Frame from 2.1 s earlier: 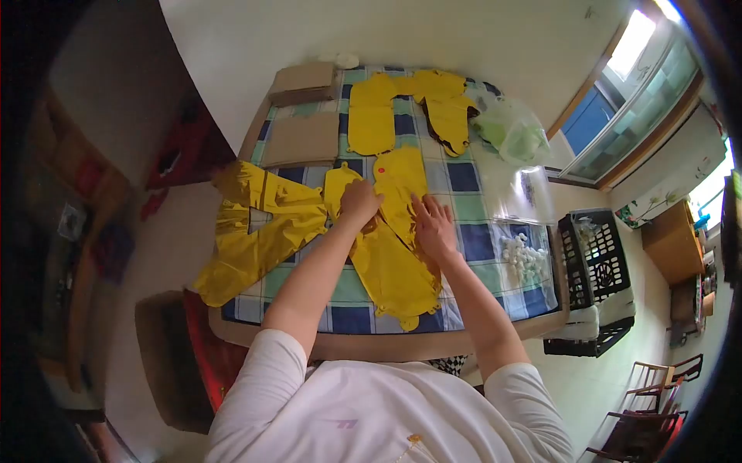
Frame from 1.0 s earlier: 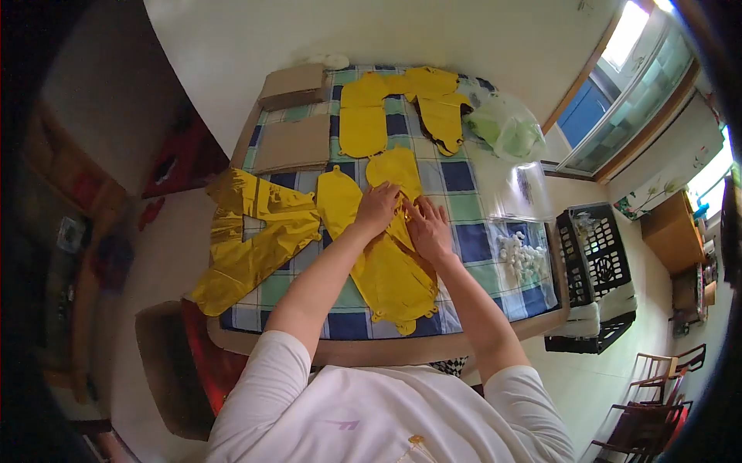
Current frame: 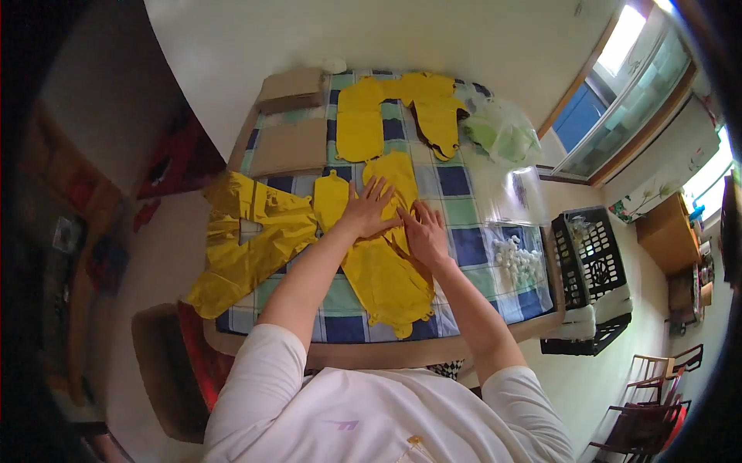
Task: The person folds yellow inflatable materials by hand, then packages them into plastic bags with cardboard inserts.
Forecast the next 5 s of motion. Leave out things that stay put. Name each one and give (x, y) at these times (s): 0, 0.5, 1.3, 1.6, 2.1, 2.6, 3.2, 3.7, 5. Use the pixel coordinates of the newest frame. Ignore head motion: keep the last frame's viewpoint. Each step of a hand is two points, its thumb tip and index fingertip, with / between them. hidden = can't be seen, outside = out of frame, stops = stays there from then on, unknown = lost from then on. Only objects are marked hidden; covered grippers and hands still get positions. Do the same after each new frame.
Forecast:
left hand: (400, 221)/(391, 186) (332, 207)/(319, 200) (372, 206)/(376, 200) (380, 215)/(375, 196) (391, 220)/(382, 198) (396, 226)/(388, 203) (383, 217)/(378, 202) (379, 245)/(372, 226) (390, 214)/(387, 190)
right hand: (410, 226)/(401, 208) (410, 227)/(402, 210) (410, 227)/(402, 211) (410, 225)/(405, 212) (410, 227)/(408, 216) (409, 225)/(405, 210) (405, 214)/(404, 198) stops

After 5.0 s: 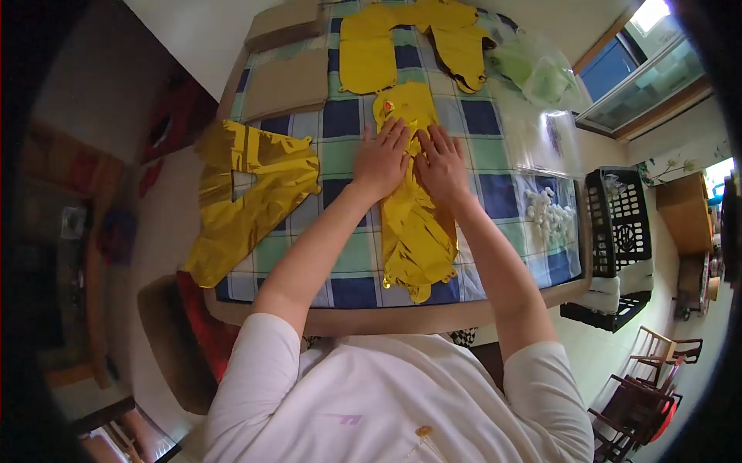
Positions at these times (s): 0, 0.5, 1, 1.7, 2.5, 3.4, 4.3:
left hand: (406, 155)/(402, 126) (409, 164)/(397, 132) (387, 264)/(381, 203) (414, 180)/(409, 146) stops
right hand: (420, 155)/(424, 131) (416, 159)/(420, 134) (414, 160)/(417, 134) (415, 160)/(418, 135) (414, 304)/(403, 294) (402, 292)/(399, 283) (408, 291)/(388, 277)

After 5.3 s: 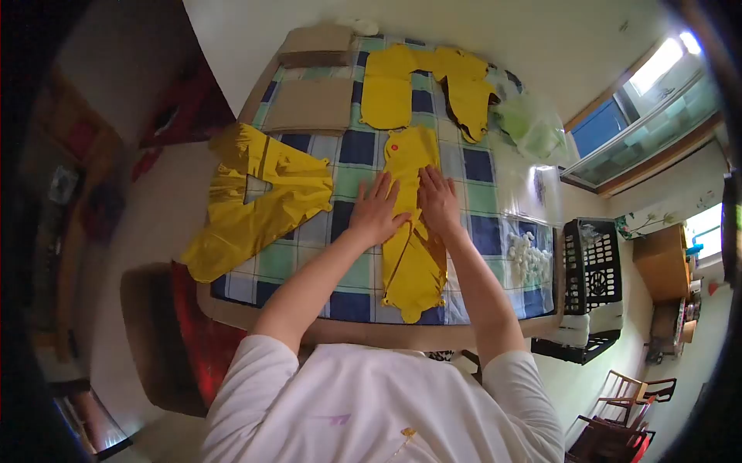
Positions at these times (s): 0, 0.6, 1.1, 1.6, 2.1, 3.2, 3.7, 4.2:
left hand: (407, 214)/(395, 181) (378, 291)/(381, 256) outside unknown
right hand: (423, 189)/(425, 170) (436, 178)/(438, 159) (614, 429)/(631, 414) outside unknown

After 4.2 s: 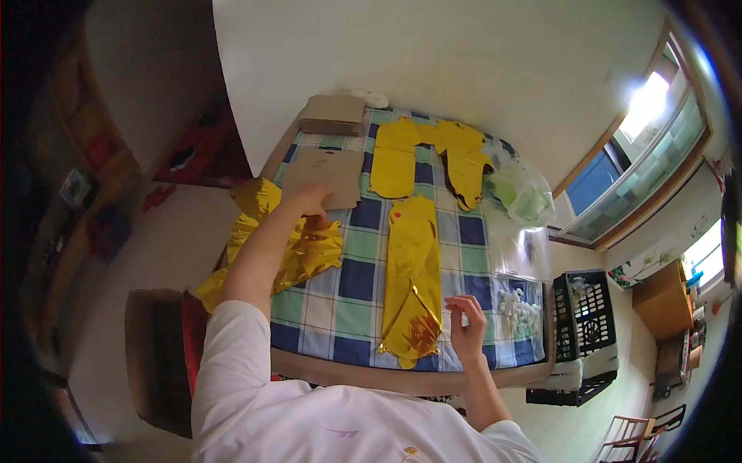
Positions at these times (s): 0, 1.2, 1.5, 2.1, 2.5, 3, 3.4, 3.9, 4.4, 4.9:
yellow foil balloon with red dot: (413, 278) (413, 278) (413, 278) (413, 278) (413, 278) (414, 252) (412, 333) (415, 310) stops
brown cardboard insert sheet: (323, 178) (413, 290) (412, 287) (412, 294) stops
left hand: (325, 209)/(330, 192) (396, 310)/(401, 291) (394, 310)/(399, 291) (407, 314)/(414, 291) (407, 310)/(412, 287) (407, 310)/(412, 286) (407, 314)/(411, 285) (403, 320)/(405, 285) (381, 277)/(382, 260) (404, 292)/(403, 270)
right hand: (457, 307)/(451, 301) (441, 292)/(444, 274) (439, 288)/(442, 270) (438, 294)/(442, 276) (438, 296)/(442, 276) (433, 225)/(440, 224) (455, 268)/(455, 258) (408, 275)/(407, 259) (409, 282)/(410, 262) (426, 311)/(425, 297)

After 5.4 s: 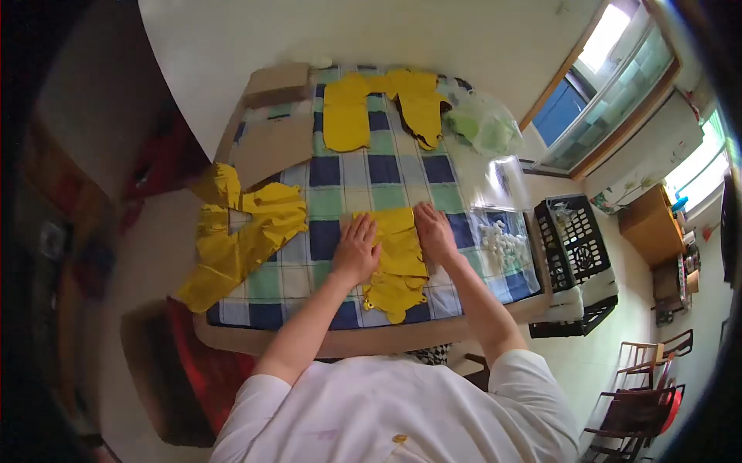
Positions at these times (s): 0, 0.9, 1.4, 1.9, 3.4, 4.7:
yellow foil balloon with red dot: (394, 259) (392, 260) (394, 259) (395, 259) (391, 201) (385, 202)
brown cardboard insert sheet: (387, 245) (386, 244) (389, 243) (398, 247) (397, 256) (396, 261)
left hand: (378, 245)/(372, 221) (378, 244)/(373, 221) (379, 243)/(373, 220) (378, 244)/(373, 221) (374, 211)/(369, 189) (381, 253)/(385, 236)
right hand: (420, 222)/(417, 210) (415, 251)/(425, 236) (416, 257)/(425, 248) (420, 278)/(426, 274) (436, 251)/(441, 239) (413, 260)/(413, 241)

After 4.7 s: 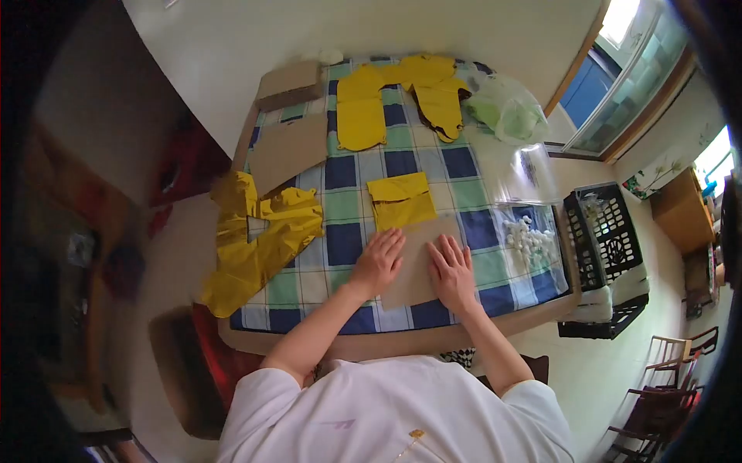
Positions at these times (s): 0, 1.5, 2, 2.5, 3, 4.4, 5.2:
yellow foil balloon with red dot: (401, 203) (424, 251) (419, 254) (406, 253) (413, 255) (419, 250) (418, 248)
brown cardboard insert sheet: (417, 262) (414, 274) (414, 274) (414, 274) (414, 274) (432, 273) (512, 187)
left hand: (399, 256)/(403, 239) (421, 233)/(429, 217) (416, 262)/(431, 247) (368, 239)/(363, 237) (411, 227)/(408, 210) (411, 268)/(398, 234) (411, 266)/(396, 234)
right hand: (431, 263)/(432, 243) (437, 269)/(436, 249) (457, 250)/(455, 233) (430, 245)/(424, 220) (427, 251)/(427, 226) (461, 257)/(469, 246) (553, 193)/(555, 191)

